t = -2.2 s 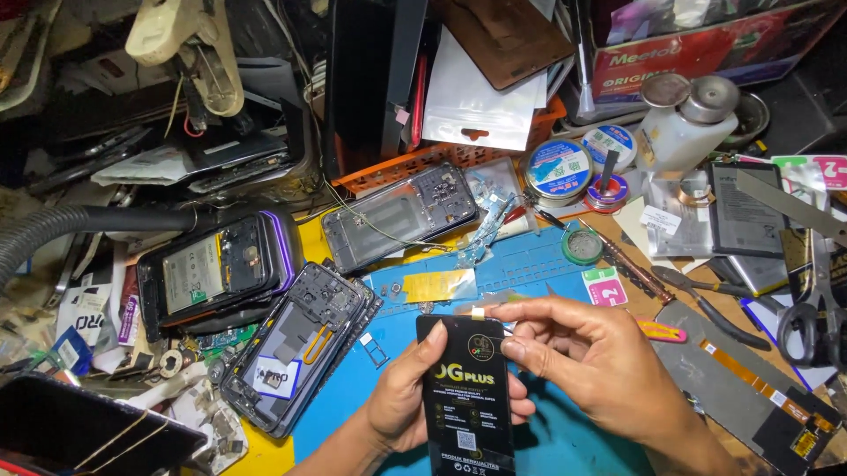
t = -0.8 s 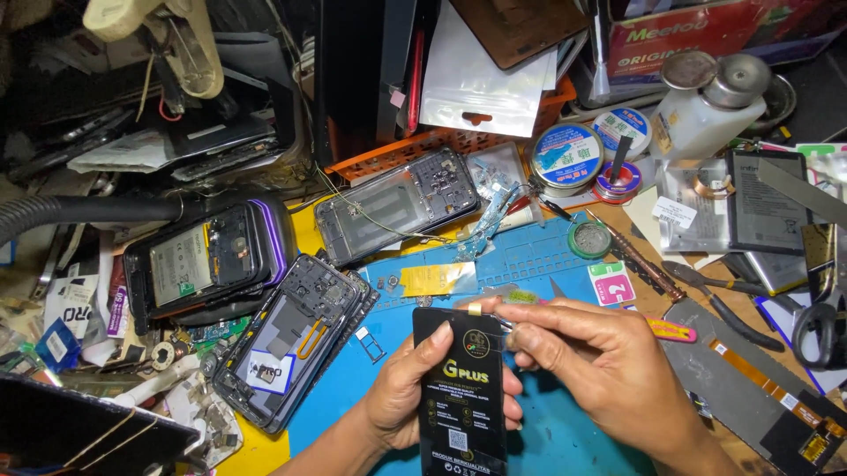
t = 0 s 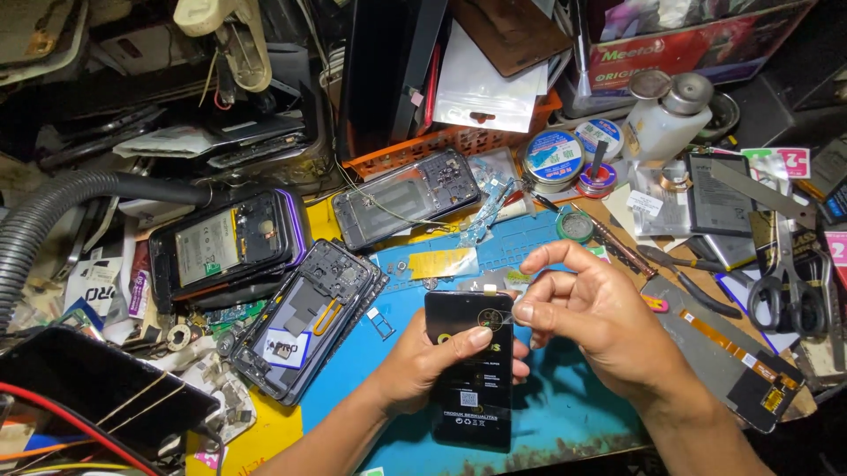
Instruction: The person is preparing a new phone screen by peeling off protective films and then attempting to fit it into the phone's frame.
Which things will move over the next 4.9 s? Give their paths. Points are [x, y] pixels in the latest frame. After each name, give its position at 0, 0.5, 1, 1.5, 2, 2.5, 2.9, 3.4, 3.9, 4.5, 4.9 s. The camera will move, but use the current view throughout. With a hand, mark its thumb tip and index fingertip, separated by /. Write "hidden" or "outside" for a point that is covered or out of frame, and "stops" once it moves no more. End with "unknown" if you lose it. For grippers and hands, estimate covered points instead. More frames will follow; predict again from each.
phone with black OG Plus screen: [470, 370] [459, 363] [454, 346] [449, 341] [444, 341] [436, 325] [437, 330] stops
small clear tape strip: [496, 411] [490, 405] [492, 386] [482, 376] [479, 383] [480, 360] [477, 364] [477, 365] [485, 367] stops
left hand: [488, 336]/[514, 310] [473, 320]/[497, 293] [454, 300]/[479, 266] [450, 296]/[470, 269] [437, 286]/[461, 258] [430, 278]/[450, 253] [438, 286]/[461, 284] [437, 288]/[464, 285] [433, 284]/[456, 258] stops
right hand: [521, 311]/[524, 273] [564, 281]/[586, 238] [509, 379]/[530, 351] [491, 370]/[515, 350] [512, 363]/[500, 356] [525, 385]/[519, 362] [485, 372]/[499, 361] [479, 365]/[503, 343] [481, 370]/[484, 341] [497, 372]/[488, 348] [500, 368]/[491, 342]

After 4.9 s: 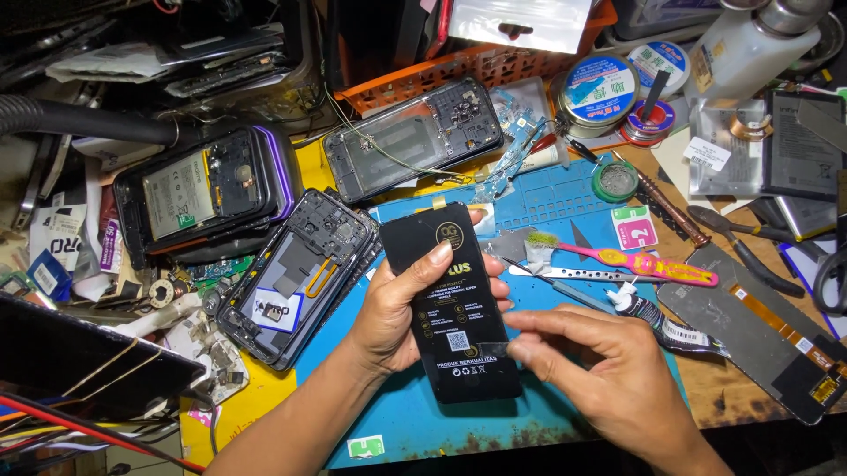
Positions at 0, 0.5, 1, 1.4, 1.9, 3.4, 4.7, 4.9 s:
phone with black OG Plus screen: [451, 305] [442, 300] [435, 299] [446, 298] [459, 306] [440, 291] [452, 285] [444, 280]
black glue tube with white nozzle: [672, 329] [672, 329] [672, 329] [661, 297] [637, 320] stops
left hand: [447, 248]/[477, 216] [446, 247]/[480, 248] [426, 241]/[457, 204] [418, 229]/[474, 224] [433, 232]/[487, 234] [406, 223]/[442, 238] [407, 258]/[388, 183] [416, 280]/[391, 188]
right hand: [518, 349]/[509, 317] [521, 379]/[502, 358] [576, 373]/[578, 360] [579, 357]/[576, 324] [528, 385]/[522, 358] [489, 370]/[496, 364] [483, 343]/[510, 318] [471, 333]/[479, 321]

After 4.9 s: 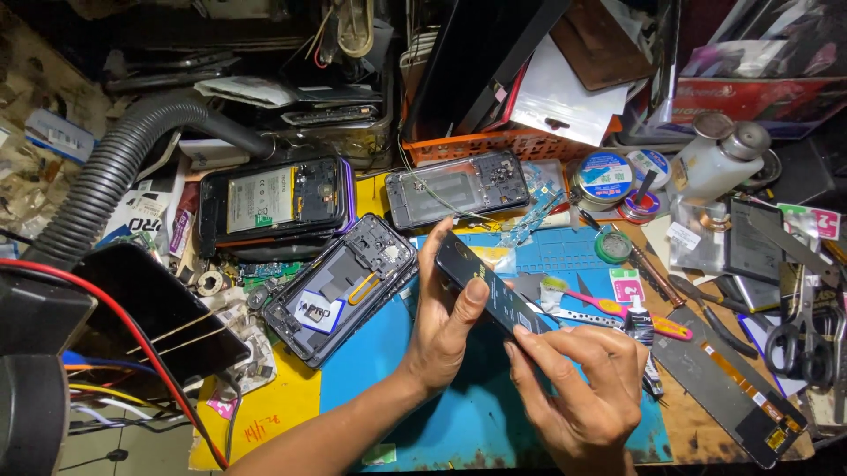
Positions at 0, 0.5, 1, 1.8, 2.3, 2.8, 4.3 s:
phone with black OG Plus screen: [494, 294] [492, 295] [527, 298] [460, 262] [540, 364] [533, 348] [467, 276]
dark plastic phone midframe: [340, 290] [340, 290] [340, 290] [340, 290] [340, 290] [343, 284] [513, 303]
left hand: [481, 285]/[453, 221] [497, 305]/[453, 221] [501, 310]/[489, 250] [462, 257]/[497, 238] [527, 377]/[568, 370] [522, 363]/[559, 352] [500, 279]/[507, 262]
right hand: [509, 341]/[519, 329] [507, 335]/[518, 322] [552, 326]/[565, 307] [537, 295]/[529, 280] [424, 259]/[430, 239] [408, 238]/[408, 242] [529, 213]/[541, 226]

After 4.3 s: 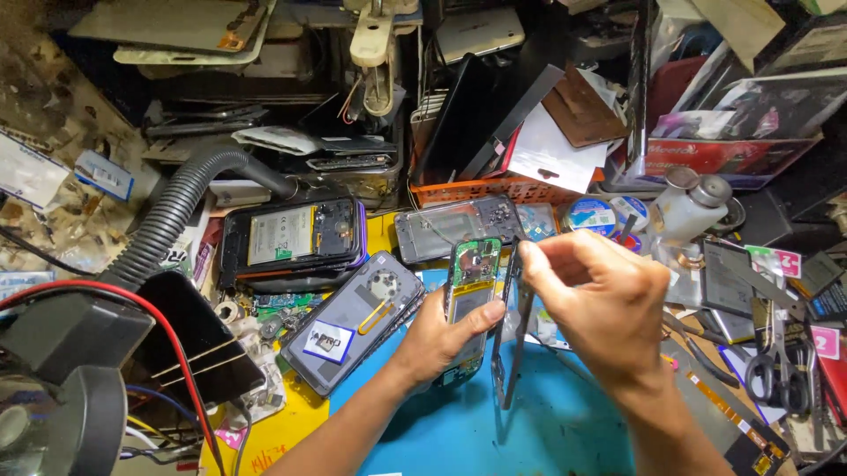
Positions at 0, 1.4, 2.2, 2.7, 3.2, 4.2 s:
phone with black OG Plus screen: [470, 304] [472, 325] [470, 314] [470, 314] [477, 323] [537, 357]
dark plastic phone midframe: [513, 324] [492, 334] [470, 308] [469, 308] [477, 319] [543, 349]
left hand: [500, 306]/[505, 292] [447, 274]/[522, 293] [457, 284]/[507, 284] [461, 289]/[507, 288] [480, 319]/[516, 301] [519, 344]/[514, 276]
right hand: [525, 247]/[535, 257] [529, 255]/[518, 252] unknown

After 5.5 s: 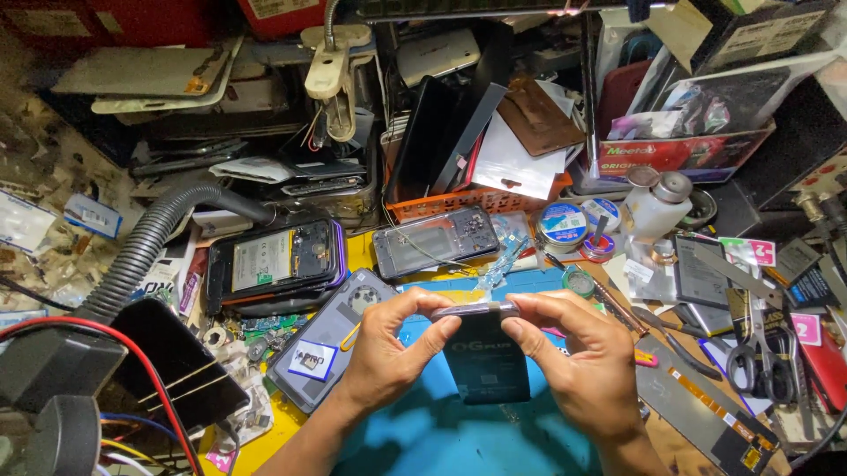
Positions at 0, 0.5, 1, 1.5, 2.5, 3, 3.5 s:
phone with black OG Plus screen: [484, 353] [465, 351] [460, 352] [446, 347] [455, 364] [433, 382] [446, 384]
dark plastic phone midframe: [483, 344] [465, 345] [460, 346] [449, 342] [456, 355] [433, 376] [445, 379]
left hand: [452, 320]/[453, 313] [454, 309]/[457, 297] [447, 305]/[454, 295] [439, 319]/[446, 305] [398, 339]/[408, 322] [418, 386]/[423, 370] [418, 386]/[420, 373]
right hand: [510, 325]/[509, 300] [470, 326]/[469, 306] [463, 331]/[467, 299] [452, 334]/[451, 317] [468, 368]/[464, 353] [443, 389]/[438, 362] [481, 391]/[475, 367]

